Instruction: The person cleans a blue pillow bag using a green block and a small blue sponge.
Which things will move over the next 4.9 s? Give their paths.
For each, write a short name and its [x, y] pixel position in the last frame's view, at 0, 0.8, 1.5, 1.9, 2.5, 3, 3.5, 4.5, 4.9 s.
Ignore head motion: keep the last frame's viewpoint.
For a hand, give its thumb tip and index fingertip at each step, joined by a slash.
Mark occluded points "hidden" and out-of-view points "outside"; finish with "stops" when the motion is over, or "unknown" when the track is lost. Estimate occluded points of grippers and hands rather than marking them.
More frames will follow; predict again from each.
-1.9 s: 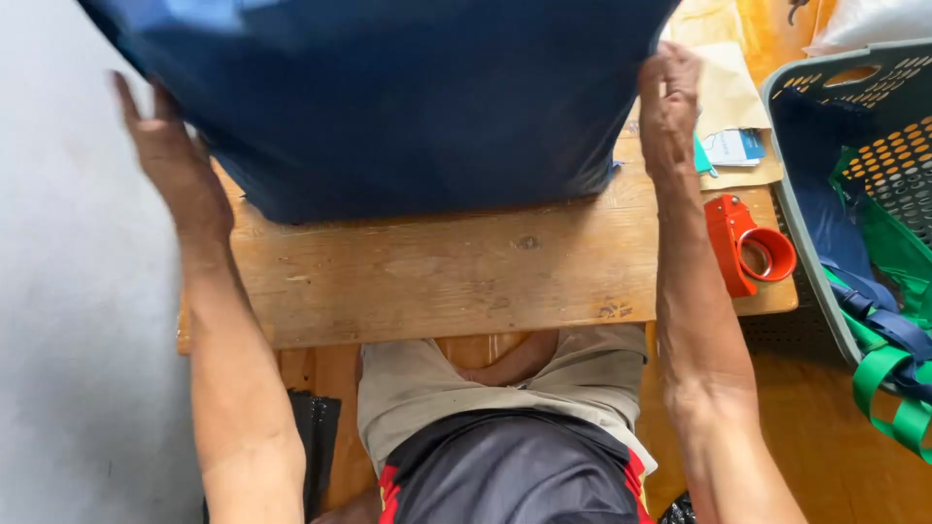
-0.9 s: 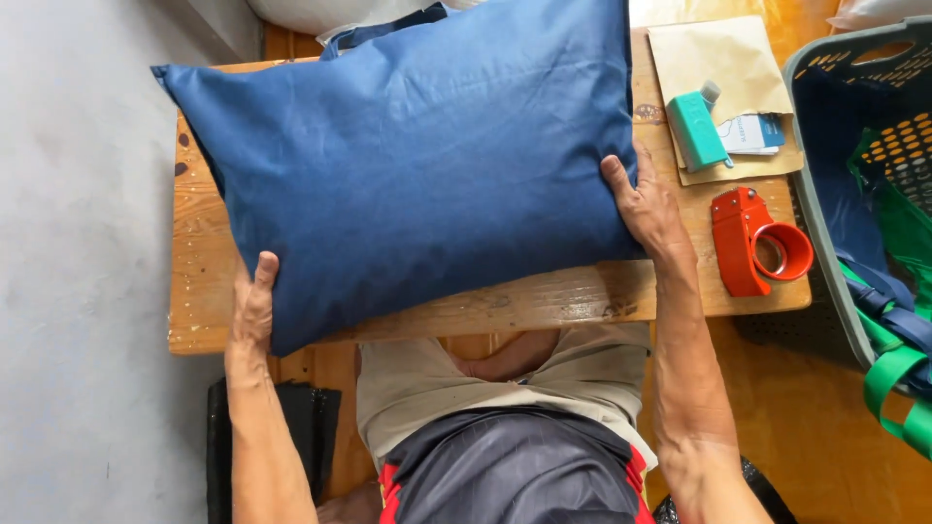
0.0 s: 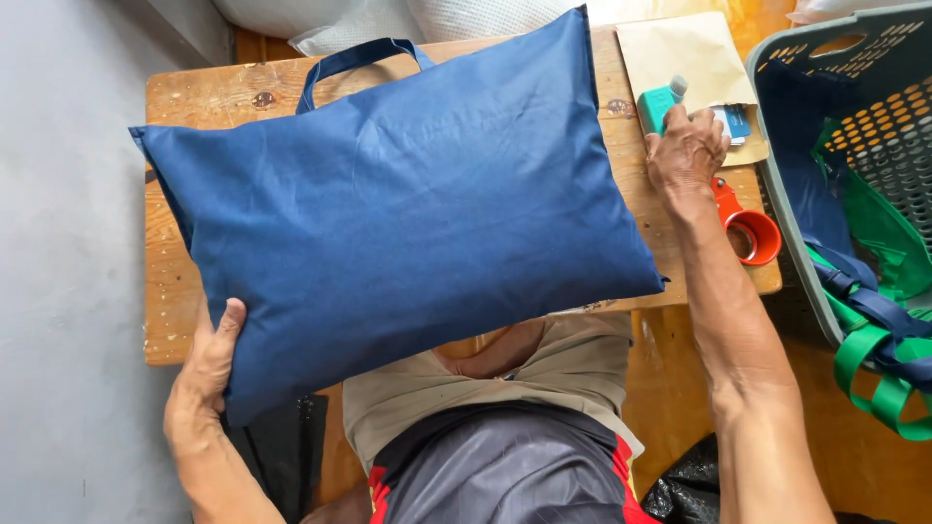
blue pillow bag: [408, 215] [392, 212] [385, 224] [384, 234] [387, 233] [386, 228] [390, 221] [394, 209] [393, 204]
green block brush: [667, 124] [537, 80] [431, 93] [405, 116] outside [419, 87] [563, 62] [385, 175] [534, 74]
left hand: [229, 296]/[220, 271] [477, 241]/[397, 136] [493, 289]/[403, 187] [495, 289]/[404, 191] [496, 290]/[407, 191] [492, 266]/[394, 163] [488, 263]/[388, 163] [404, 207]/[349, 120] [415, 207]/[345, 119]
right hand: [648, 135]/[670, 131] [539, 106]/[534, 71] [443, 104]/[421, 92] [424, 134]/[397, 108] outside [436, 126]/[413, 67] [568, 86]/[561, 40] [421, 204]/[372, 167] [537, 95]/[532, 52]

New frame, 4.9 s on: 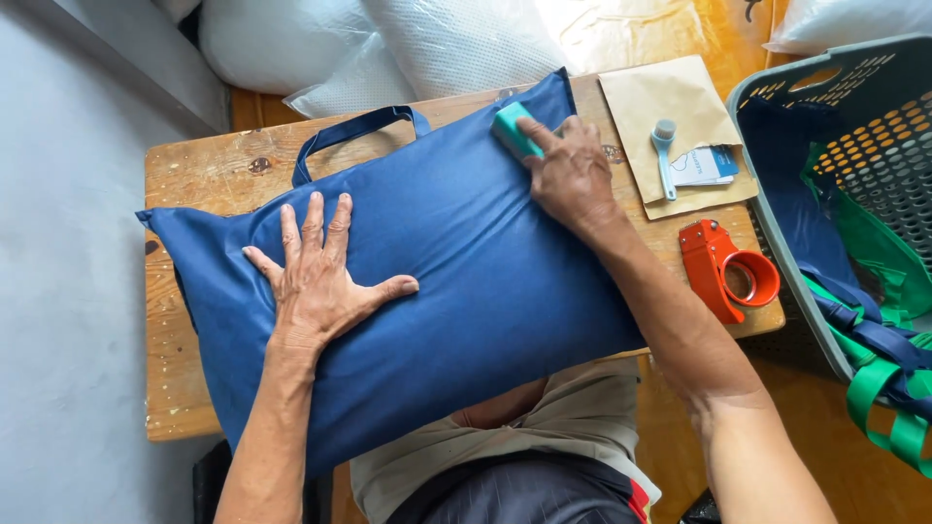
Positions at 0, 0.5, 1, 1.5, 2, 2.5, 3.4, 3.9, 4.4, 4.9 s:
blue pillow bag: [393, 277] [398, 274] [404, 267] [392, 269] [403, 266] [410, 263] [404, 267] [411, 261] [399, 262] [426, 250]
green block brush: [524, 137] [579, 113] [341, 230] [558, 155] [599, 128] [356, 197] [558, 77] [481, 188] [569, 170] [358, 268]
left hand: [415, 280]/[343, 195] [413, 272]/[344, 195] [297, 249]/[284, 186] [383, 233]/[324, 193] [397, 247]/[319, 190] [377, 257]/[317, 202] [386, 231]/[316, 193] [353, 204]/[313, 186] [375, 206]/[319, 185] [366, 209]/[317, 183]
right hand: [529, 156]/[521, 116] [574, 122]/[587, 88] [350, 258]/[329, 218] [554, 175]/[562, 137] [593, 143]/[614, 104] [362, 220]/[357, 203] [547, 94]/[570, 33] [485, 221]/[475, 179] [565, 181]/[573, 155] [375, 292]/[344, 253]

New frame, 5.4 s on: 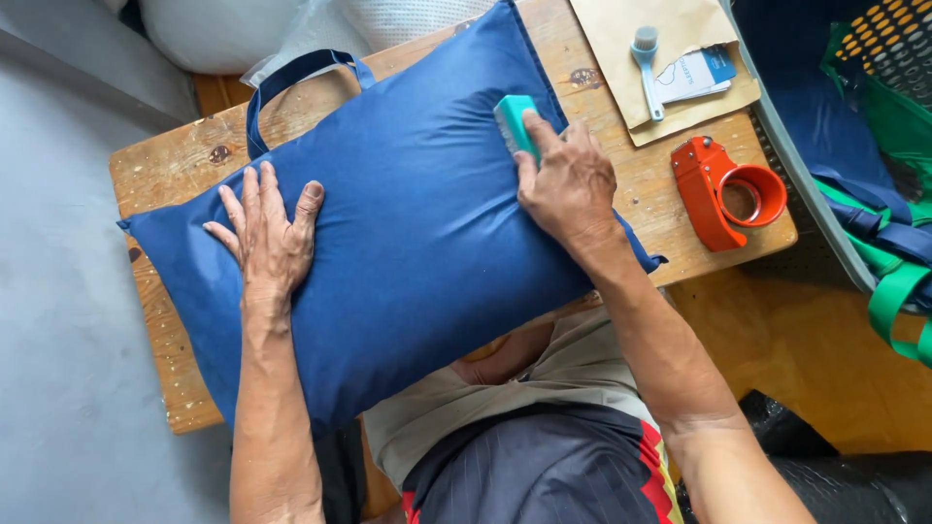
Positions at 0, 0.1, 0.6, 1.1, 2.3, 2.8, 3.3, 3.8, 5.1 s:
green block brush: [521, 131] [537, 129] [578, 113] [336, 275] [604, 114] [663, 259] [325, 281] [544, 133] [554, 168]
left hand: [317, 179]/[266, 164] [316, 178]/[266, 164] [316, 197]/[244, 150] [302, 264]/[283, 217] [306, 248]/[283, 205] [314, 247]/[289, 208] [311, 255]/[278, 206] [315, 249]/[287, 209] [309, 226]/[284, 188]
right hand: [520, 160]/[524, 115] [537, 153]/[544, 120] [568, 138]/[600, 79] [356, 307]/[313, 262] [596, 133]/[626, 77] [650, 276]/[670, 238] [342, 308]/[287, 276] [545, 149]/[550, 106] [555, 186]/[555, 142]

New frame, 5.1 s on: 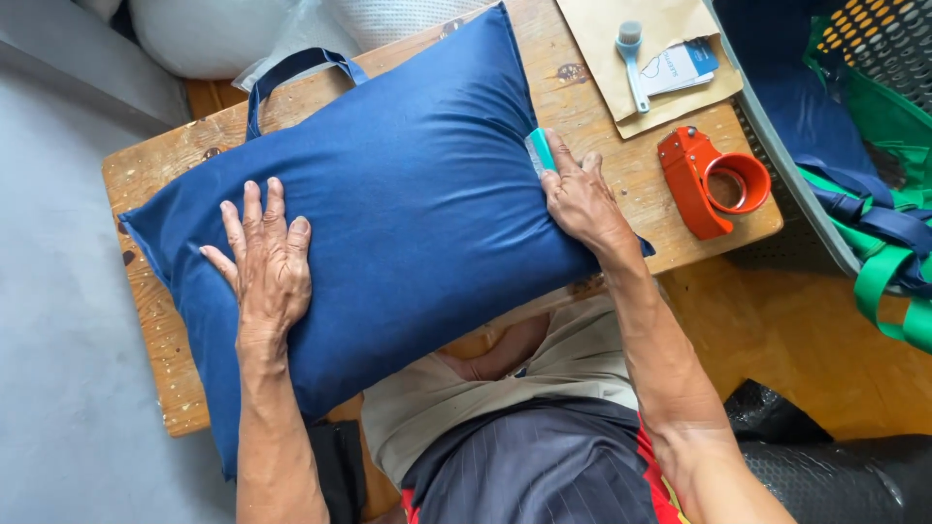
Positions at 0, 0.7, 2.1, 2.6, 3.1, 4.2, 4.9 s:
blue pillow bag: [364, 233] [377, 234] [372, 238] [378, 225] stops
green block brush: [543, 157] [628, 133] [576, 197] [375, 290] [519, 235] [577, 261] [574, 246]
left hand: [302, 218]/[276, 181] [302, 267]/[267, 222] [321, 260]/[304, 218] [309, 255]/[292, 212] [311, 252]/[294, 210] [307, 247]/[290, 205] [330, 253]/[289, 206]
right hand: [545, 175]/[543, 133] [613, 152]/[664, 94] [582, 213]/[575, 172] [379, 329]/[345, 291] [511, 256]/[504, 216] [563, 273]/[597, 229] [563, 257]/[588, 205]

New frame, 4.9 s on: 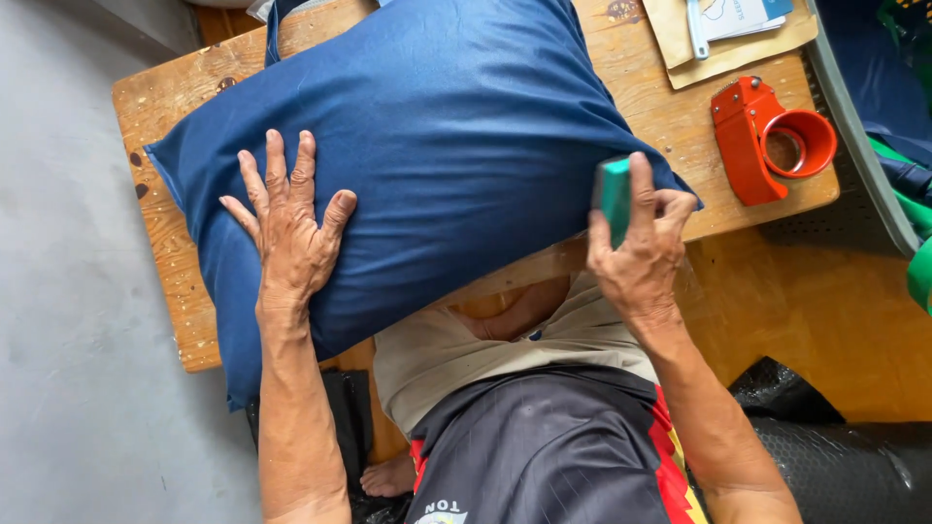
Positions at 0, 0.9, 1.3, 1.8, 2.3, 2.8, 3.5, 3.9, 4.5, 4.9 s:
blue pillow bag: [405, 160] [386, 171] [386, 175] [390, 172] [380, 180] [370, 174] [376, 171] [369, 169] [401, 168] [398, 171]
green block brush: [613, 201] [630, 182] [615, 116] [676, 167] [688, 114] [656, 187] [704, 231] [668, 206] [669, 206] [569, 252]
left hand: [352, 192]/[309, 138] [480, 183]/[438, 93] [484, 195]/[440, 102] [496, 139]/[444, 93] [611, 106]/[602, 106] [600, 92]/[607, 105] [613, 93]/[605, 102] [613, 94]/[608, 101] [629, 135]/[612, 66] [556, 140]/[530, 43]
right hand: [598, 213]/[636, 155] [623, 196]/[650, 143] [616, 132]/[628, 75] [672, 179]/[694, 133] [678, 133]/[715, 71] [652, 207]/[662, 160] [674, 246]/[715, 197] [642, 224]/[672, 175] [646, 226]/[709, 187] [590, 251]/[562, 244]

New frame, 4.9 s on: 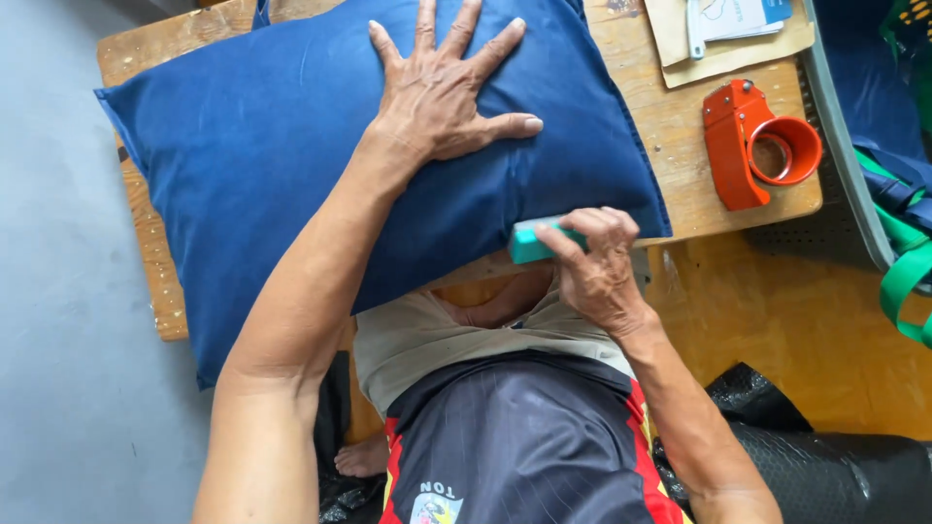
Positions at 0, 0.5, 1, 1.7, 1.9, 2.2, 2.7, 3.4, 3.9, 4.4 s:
blue pillow bag: [379, 146] [369, 147] [365, 167] [355, 149] [315, 151] [319, 145] [355, 139] [288, 180] [337, 141] [353, 143]
green block brush: [546, 240] [423, 252] [389, 329] [353, 244] [407, 159] [399, 158] [360, 291] [292, 292] [397, 231] [161, 316]
left hand: [539, 124]/[520, 23] [525, 95]/[504, 10] [446, 52]/outside [332, 80]/[328, 22] [305, 97]/[253, 18] [186, 278]/[128, 275] [204, 231]/[181, 220] [275, 281]/[289, 268] [424, 229]/[380, 234] [179, 303]/[144, 316]
right hand: [568, 241]/[539, 231] [448, 254]/[420, 238] [411, 336]/[390, 316] [366, 268]/[366, 231] [409, 182]/[412, 132] [392, 189]/[399, 129] [377, 302]/[341, 300] [326, 301]/[270, 250] [355, 72]/[341, 27] [355, 84]/[342, 39]

